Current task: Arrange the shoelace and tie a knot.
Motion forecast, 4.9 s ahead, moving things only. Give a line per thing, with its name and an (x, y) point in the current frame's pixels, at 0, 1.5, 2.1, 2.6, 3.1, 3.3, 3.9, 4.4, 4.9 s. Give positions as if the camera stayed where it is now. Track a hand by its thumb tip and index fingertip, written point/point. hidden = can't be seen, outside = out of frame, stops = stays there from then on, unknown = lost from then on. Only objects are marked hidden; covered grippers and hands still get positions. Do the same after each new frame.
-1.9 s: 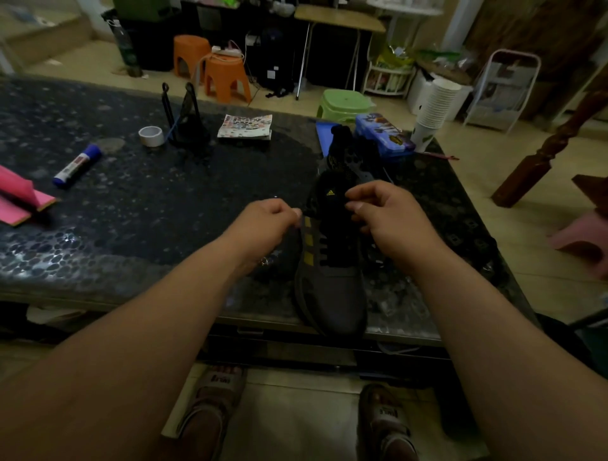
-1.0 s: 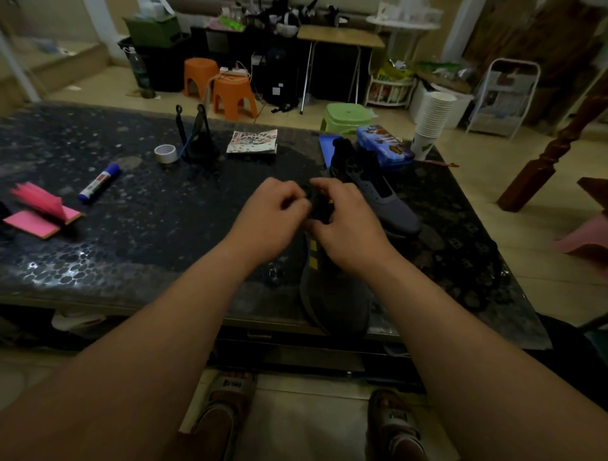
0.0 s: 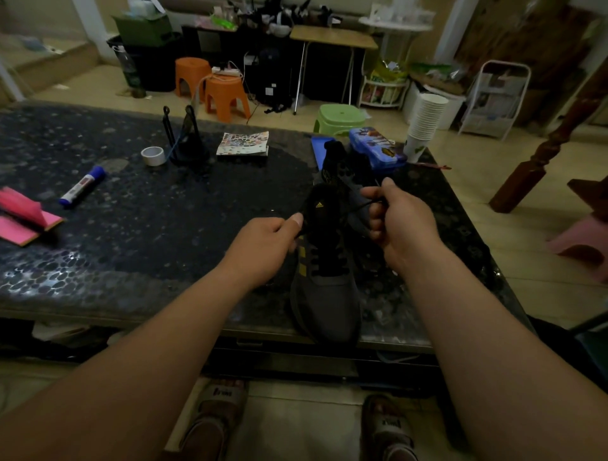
black shoelace: (329, 240) (332, 248) stops
left hand: (297, 214)/(291, 246) (331, 211)/(333, 214) (339, 215)/(340, 218) (339, 215)/(339, 220) (340, 216)/(342, 218) (339, 217)/(342, 219) (336, 222)/(338, 222) (334, 225)/(339, 218) (317, 239)/(333, 215)
right hand: (386, 180)/(360, 194) (355, 204)/(344, 201) (358, 219)/(360, 211) (358, 217)/(361, 210) (351, 224)/(350, 226) (350, 221)/(351, 228) (385, 203)/(372, 205) (389, 206)/(375, 208) (359, 238)/(362, 246)

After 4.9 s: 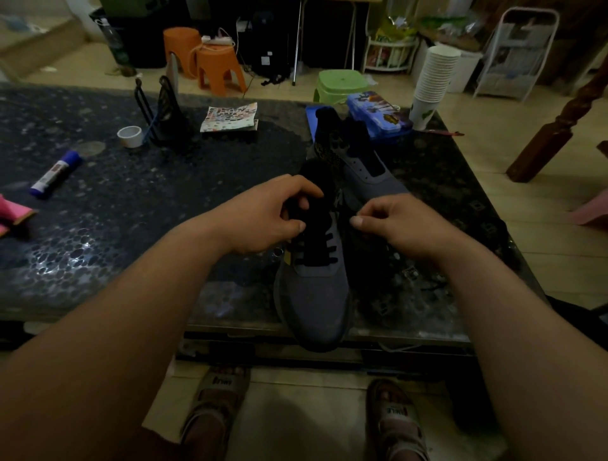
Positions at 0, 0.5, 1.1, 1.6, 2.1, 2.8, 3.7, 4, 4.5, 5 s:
black shoelace: (316, 236) (318, 235) (335, 238) (311, 239) (314, 230) (308, 237) (313, 236) (312, 237) (309, 241) (315, 233)
left hand: (303, 224)/(321, 194) (307, 221)/(309, 214) (330, 205)/(326, 234) (300, 212)/(292, 234) (265, 185)/(265, 205) (303, 209)/(295, 222) (286, 203)/(291, 214) (283, 206)/(288, 213) (288, 209)/(287, 213) (249, 192)/(249, 188)
right hand: (352, 220)/(355, 229) (376, 199)/(380, 200) (352, 213)/(341, 226) (313, 225)/(291, 200) (332, 195)/(340, 211) (302, 206)/(299, 208) (310, 188)/(309, 192) (300, 197)/(301, 199) (300, 196)/(299, 194) (325, 181)/(324, 173)

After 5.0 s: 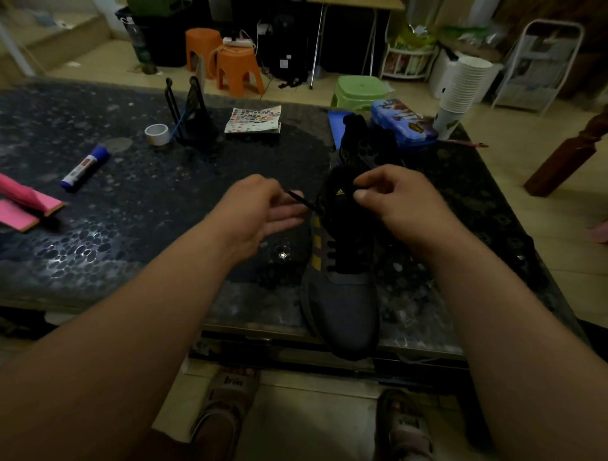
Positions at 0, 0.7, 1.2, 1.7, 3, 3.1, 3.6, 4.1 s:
left hand: (280, 195)/(281, 192) (276, 203)/(266, 222) (301, 164)/(277, 190) (314, 152)/(334, 153) (355, 169)/(358, 178) (355, 169)/(358, 177) (352, 199)/(350, 204) (363, 199)/(363, 205)
right hand: (358, 189)/(356, 181) (409, 172)/(394, 172) (320, 198)/(319, 177) (392, 148)/(376, 166) (379, 163)/(356, 161) (388, 162)/(362, 166) (367, 196)/(371, 209) (376, 202)/(370, 202)

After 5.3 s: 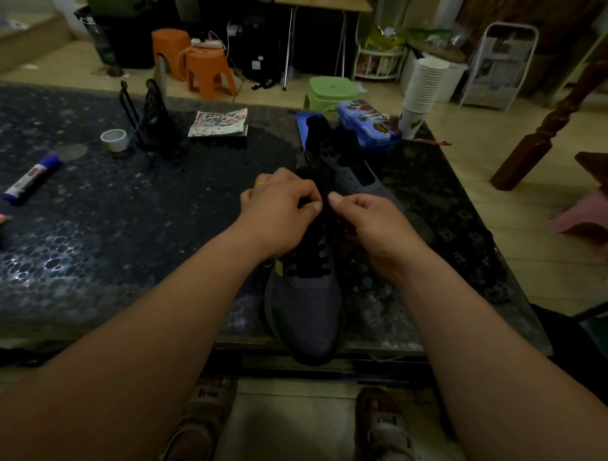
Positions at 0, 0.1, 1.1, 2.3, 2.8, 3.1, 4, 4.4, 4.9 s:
black shoelace: (309, 249) (309, 248) (310, 242) (305, 245) (304, 245) (303, 244) (341, 239) (300, 238) (296, 243)
left hand: (320, 201)/(322, 205) (320, 201)/(322, 206) (301, 210)/(298, 208) (309, 205)/(311, 218) (315, 203)/(311, 221) (301, 186)/(304, 187) (342, 228)/(340, 228) (298, 173)/(316, 186) (279, 167)/(267, 199)
right hand: (332, 197)/(326, 212) (330, 197)/(329, 212) (414, 170)/(398, 182) (341, 195)/(341, 212) (346, 205)/(343, 215) (369, 198)/(373, 208) (356, 206)/(339, 208) (309, 225)/(296, 218) (301, 202)/(295, 209)

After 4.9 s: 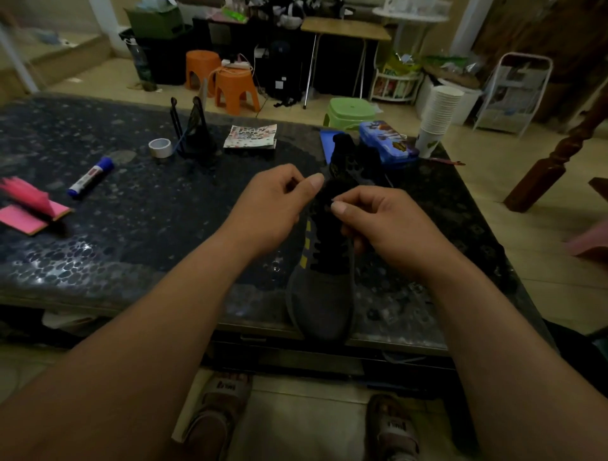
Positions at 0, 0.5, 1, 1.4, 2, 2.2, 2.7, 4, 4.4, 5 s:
black shoelace: (329, 240) (329, 249) (330, 252) (329, 252) (329, 252) (329, 253) (328, 252) (328, 246) (327, 248) (328, 241)
left hand: (319, 175)/(306, 201) (318, 184)/(304, 206) (306, 213)/(310, 218) (305, 211)/(309, 218) (307, 211)/(311, 218) (308, 209)/(310, 219) (307, 211)/(309, 219) (303, 208)/(299, 222) (296, 203)/(287, 216) (268, 185)/(262, 198)
right hand: (336, 204)/(330, 211) (344, 183)/(338, 188) (326, 202)/(324, 207) (324, 202)/(322, 209) (322, 202)/(319, 208) (323, 203)/(320, 209) (321, 202)/(319, 208) (361, 216)/(363, 223) (373, 213)/(375, 225) (387, 218)/(387, 220)

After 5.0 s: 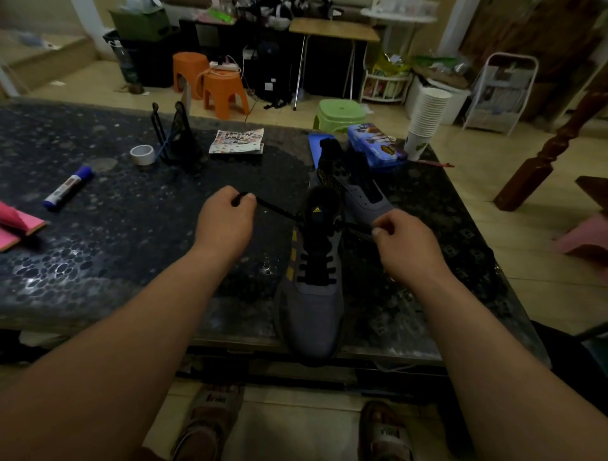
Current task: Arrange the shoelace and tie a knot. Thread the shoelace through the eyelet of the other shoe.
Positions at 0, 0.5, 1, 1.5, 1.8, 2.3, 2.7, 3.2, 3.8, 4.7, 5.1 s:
grey sneaker with yellow stripes: (313, 275) (316, 267) (272, 194) (264, 187) stops
black shoelace: (316, 249) (267, 174) stops
grey sneaker with yellow stripes: (357, 188) (357, 188) (357, 188) (351, 186) (337, 208) (329, 250) (335, 240) stops
black shoelace: hidden (462, 277) (462, 277) (462, 277) (462, 277) (462, 277) (450, 288) (432, 285) (458, 280) (430, 265) (419, 249)
left hand: (252, 194)/(246, 208) (317, 270)/(295, 266) (272, 216)/(254, 185) (292, 191)/(290, 175) (331, 243)/(319, 237) (308, 273)/(294, 260) (396, 278)/(401, 278) (427, 279)/(423, 285) (424, 233)/(411, 255) (440, 249)/(430, 262) (398, 228)/(387, 240)
right hand: (376, 226)/(376, 228) (316, 274)/(327, 281) (275, 195)/(282, 181) (355, 238)/(398, 204) (325, 259)/(367, 247) (346, 287)/(367, 274) (457, 297)/(444, 289) (434, 282)/(435, 286) (406, 251)/(401, 250) (427, 254)/(407, 251) (435, 248)/(432, 257)

